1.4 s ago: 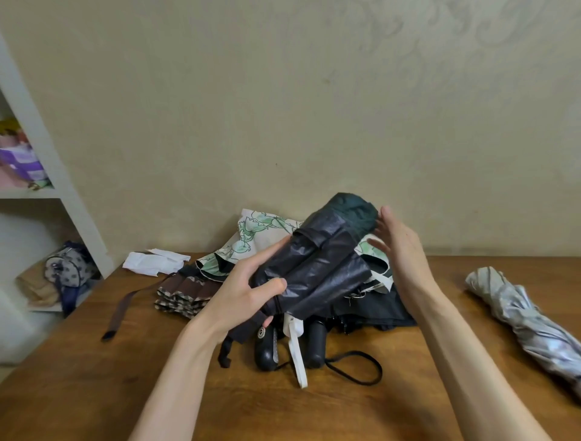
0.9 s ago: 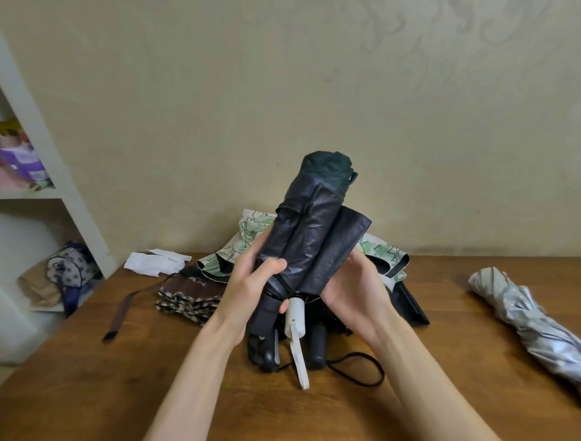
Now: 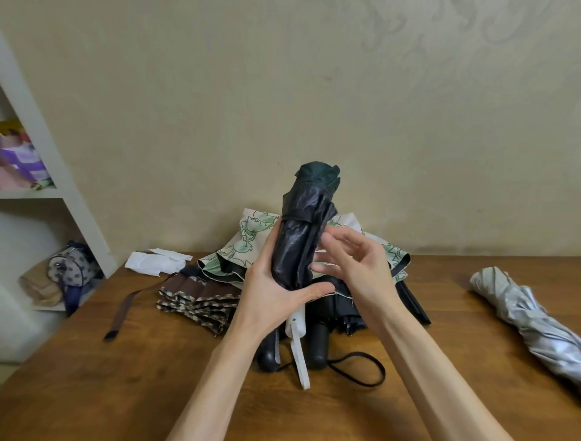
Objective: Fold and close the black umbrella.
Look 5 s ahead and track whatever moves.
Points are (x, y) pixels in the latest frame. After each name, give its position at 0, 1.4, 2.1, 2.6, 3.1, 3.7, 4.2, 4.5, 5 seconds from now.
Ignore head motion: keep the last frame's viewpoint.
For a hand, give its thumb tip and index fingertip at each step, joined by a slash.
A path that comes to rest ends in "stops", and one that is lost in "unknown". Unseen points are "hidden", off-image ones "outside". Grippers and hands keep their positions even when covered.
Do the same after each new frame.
black folding umbrella with dark green tip: (300, 238) (289, 243) (308, 243) (312, 257) (303, 260) (282, 253) (310, 261) (306, 271) (283, 266)
left hand: (332, 288)/(294, 220) (299, 268)/(299, 261) (324, 257)/(296, 216) (325, 264)/(314, 253) (316, 266)/(320, 260) (295, 264)/(297, 261) (323, 252)/(317, 234) (307, 253)/(313, 247) (288, 251)/(314, 256)
right hand: (326, 235)/(317, 235) (324, 249)/(318, 244) (326, 232)/(318, 239) (334, 234)/(316, 233) (340, 227)/(329, 238) (340, 225)/(334, 235) (327, 232)/(326, 242) (324, 231)/(319, 242) (339, 232)/(333, 234)

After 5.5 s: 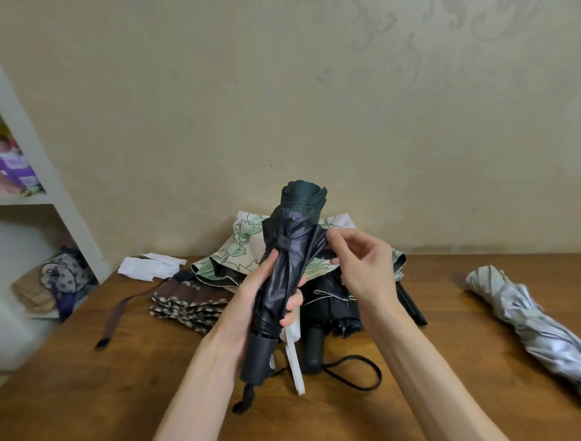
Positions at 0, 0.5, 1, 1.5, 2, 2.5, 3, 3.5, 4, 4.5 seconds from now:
black folding umbrella with dark green tip: (283, 271) (273, 267) (254, 260) (250, 258) (254, 256) (255, 257) (265, 260) (281, 252) stops
left hand: (290, 256)/(308, 278) (273, 250)/(301, 266) (256, 253)/(278, 262) (251, 246)/(272, 255) (254, 245)/(273, 256) (255, 244)/(271, 259) (268, 246)/(275, 239) (287, 247)/(287, 227) (285, 246)/(284, 227) (280, 246)/(281, 226)
right hand: (333, 233)/(325, 238) (313, 253)/(311, 244) (320, 248)/(316, 253) (309, 241)/(304, 245) (306, 248)/(306, 247) (309, 253)/(309, 243) (323, 237)/(321, 252) (302, 243)/(299, 247) (304, 240)/(301, 245) (302, 246)/(308, 255)

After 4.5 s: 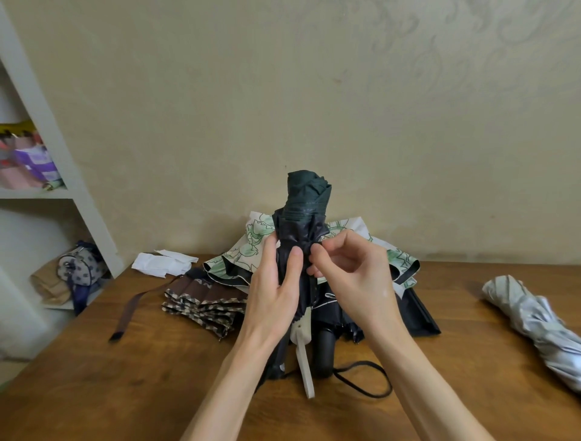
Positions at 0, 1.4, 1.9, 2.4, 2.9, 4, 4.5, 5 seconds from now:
black folding umbrella with dark green tip: (297, 255) (299, 255) (300, 262) (313, 267) (322, 276) (393, 314) (522, 350) (530, 358)
left hand: (295, 248)/(296, 228) (299, 248)/(297, 228) (302, 249)/(304, 227) (308, 253)/(314, 237) (323, 241)/(298, 220) (389, 244)/(368, 240) (445, 310)/(443, 274) (318, 315)/(288, 290)
right hand: (316, 249)/(323, 258) (311, 249)/(309, 255) (307, 249)/(301, 249) (314, 249)/(308, 252) (307, 274)/(320, 266) (387, 307)/(395, 289) (500, 351)/(516, 316) (422, 317)/(422, 298)

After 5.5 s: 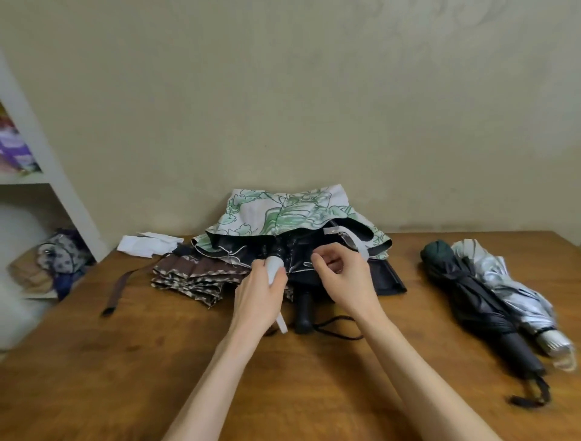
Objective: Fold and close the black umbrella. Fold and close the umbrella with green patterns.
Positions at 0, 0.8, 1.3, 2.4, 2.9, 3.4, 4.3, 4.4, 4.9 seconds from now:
white umbrella with green patterns: (289, 225) (322, 176) (276, 176) (258, 195) (273, 190) (268, 193) (247, 196) (248, 196) (262, 193)
left hand: (280, 265)/(272, 269) (311, 238)/(284, 228) (280, 238)/(265, 230) (271, 251)/(258, 248) (299, 262)/(283, 247) (283, 242)/(292, 261) (257, 245)/(263, 258) (259, 246)/(267, 261) (271, 250)/(266, 282)
right hand: (314, 254)/(313, 256) (306, 236)/(319, 216) (299, 262)/(284, 246) (347, 217)/(360, 200) (299, 225)/(312, 214) (285, 231)/(296, 213) (340, 218)/(333, 212) (331, 216)/(329, 212) (352, 204)/(343, 207)

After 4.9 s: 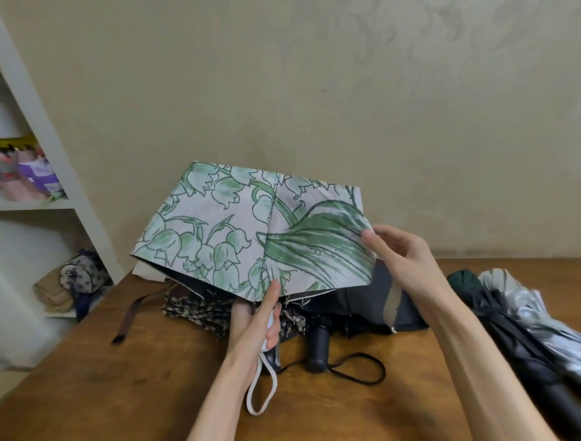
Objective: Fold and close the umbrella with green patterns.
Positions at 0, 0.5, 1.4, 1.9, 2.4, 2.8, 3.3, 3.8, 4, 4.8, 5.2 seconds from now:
white umbrella with green patterns: (265, 236) (271, 239) (271, 245) (273, 246) (262, 241) (255, 240) (237, 238) (243, 247) (246, 246) (268, 238) (299, 222)
left hand: (280, 282)/(275, 316) (283, 287)/(275, 316) (281, 295)/(278, 304) (277, 298)/(273, 302) (271, 290)/(262, 312) (269, 287)/(260, 310) (289, 303)/(267, 287) (272, 282)/(264, 298) (260, 279)/(265, 298) (275, 284)/(287, 306) (251, 272)/(234, 262)
right hand: (365, 235)/(356, 236) (364, 220)/(361, 223) (363, 223)/(364, 220) (374, 226)/(375, 232) (353, 236)/(351, 243) (347, 250)/(351, 259) (220, 188)/(211, 190) (245, 238)/(226, 225) (253, 248)/(253, 230) (267, 256)/(277, 242) (291, 233)/(308, 216)

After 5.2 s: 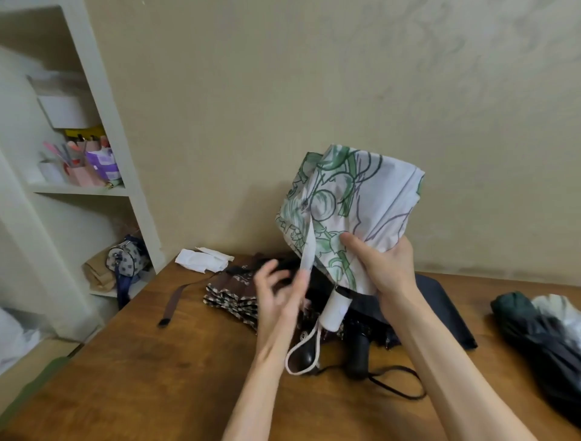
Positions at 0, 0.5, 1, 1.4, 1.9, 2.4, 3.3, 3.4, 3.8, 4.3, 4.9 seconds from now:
white umbrella with green patterns: (350, 227) (337, 263) (340, 250) (340, 249) (327, 251) (337, 259) (334, 256) (330, 247) (333, 259) (332, 252) (340, 259)
left hand: (302, 272)/(281, 261) (296, 229)/(283, 210) (361, 284)/(342, 259) (365, 282)/(322, 245) (324, 276)/(292, 255) (327, 283)/(292, 249) (300, 273)/(274, 254) (297, 275)/(273, 256) (305, 282)/(278, 261) (316, 279)/(294, 260) (324, 293)/(287, 260)
right hand: (342, 237)/(358, 222) (335, 281)/(346, 253) (341, 265)/(348, 246) (340, 263)/(345, 242) (363, 250)/(376, 227) (391, 243)/(402, 225) (413, 234)/(414, 230) (414, 226)/(416, 221) (405, 245)/(417, 257) (390, 250)/(398, 263) (429, 240)/(437, 258)

